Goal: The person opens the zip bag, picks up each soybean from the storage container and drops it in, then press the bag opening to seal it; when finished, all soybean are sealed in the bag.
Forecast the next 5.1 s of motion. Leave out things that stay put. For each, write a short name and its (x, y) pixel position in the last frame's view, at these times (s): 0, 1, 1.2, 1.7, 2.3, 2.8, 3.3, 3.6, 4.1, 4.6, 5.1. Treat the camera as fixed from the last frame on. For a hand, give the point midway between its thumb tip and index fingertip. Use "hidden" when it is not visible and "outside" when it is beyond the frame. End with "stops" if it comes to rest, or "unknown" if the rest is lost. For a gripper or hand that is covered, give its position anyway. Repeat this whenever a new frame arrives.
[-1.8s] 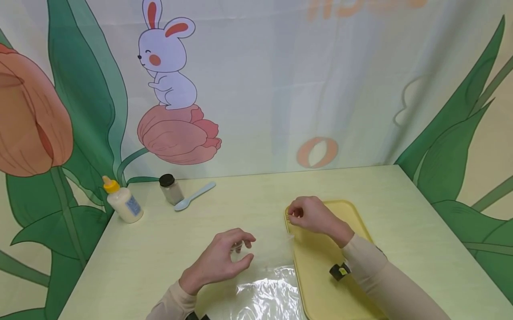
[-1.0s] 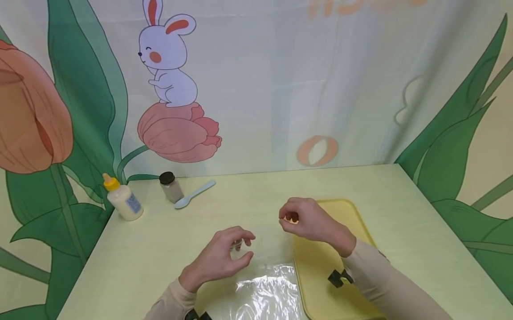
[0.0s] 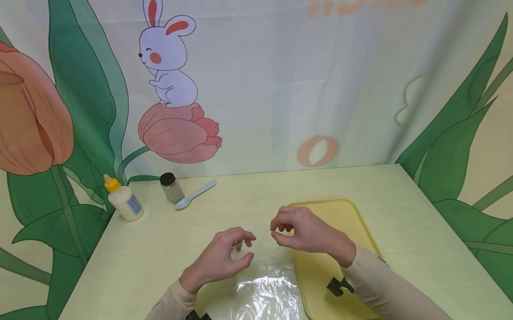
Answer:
right hand: (273, 228) (275, 218) (276, 214) (282, 208) (286, 210) (287, 212) stops

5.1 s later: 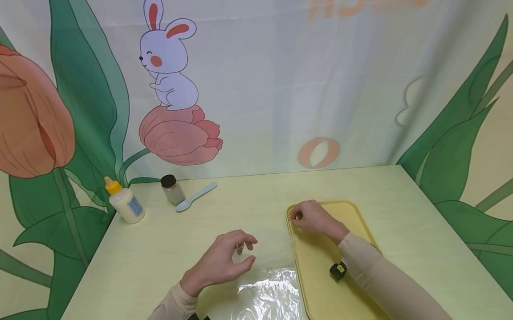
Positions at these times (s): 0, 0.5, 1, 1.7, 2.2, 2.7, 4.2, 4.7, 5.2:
soybean: (292, 220) (291, 217) (289, 215) (286, 215) (281, 222) (273, 232) hidden hidden hidden
right hand: (290, 216) (290, 213) (289, 212) (288, 214) (282, 220) (275, 230) (282, 214) (285, 207) (289, 205)

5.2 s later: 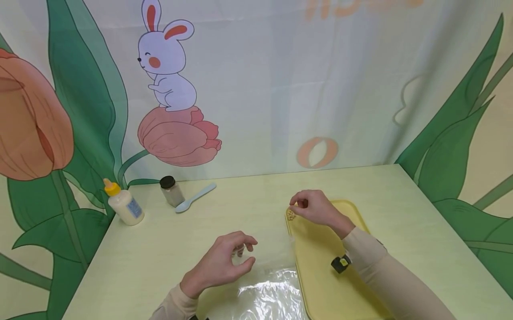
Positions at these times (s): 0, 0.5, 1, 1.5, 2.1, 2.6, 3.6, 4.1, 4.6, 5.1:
soybean: hidden hidden hidden hidden (295, 216) (295, 213) (290, 210) (285, 213) (280, 219) (274, 233)
right hand: (288, 204) (289, 205) (290, 207) (291, 210) (292, 211) (293, 210) (288, 207) (285, 211) (280, 218) (274, 230)

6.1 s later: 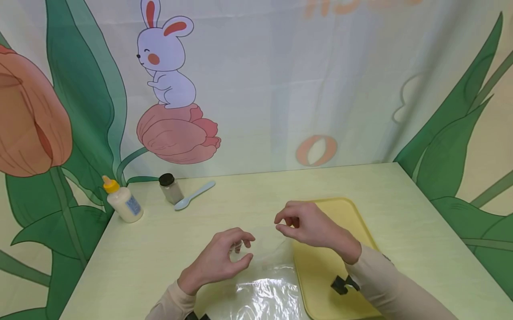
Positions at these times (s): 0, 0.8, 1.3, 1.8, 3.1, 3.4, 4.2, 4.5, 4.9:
right hand: (275, 222) (284, 207) (285, 205) (286, 207) (290, 210) stops

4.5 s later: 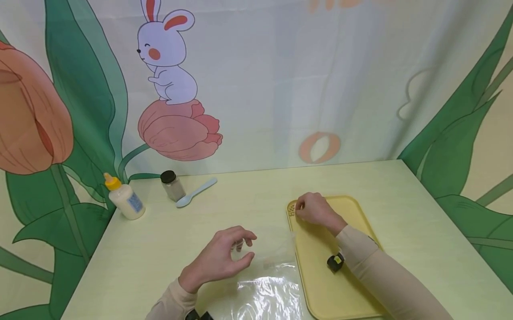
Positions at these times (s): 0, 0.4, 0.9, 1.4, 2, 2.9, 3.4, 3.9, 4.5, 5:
soybean: (297, 211) (295, 210) (291, 210) (287, 211) (281, 219) (279, 227) hidden hidden hidden hidden
right hand: (294, 208) (293, 206) (289, 207) (286, 209) (282, 218) (279, 224) (279, 226) (281, 222) (286, 210) (288, 206)

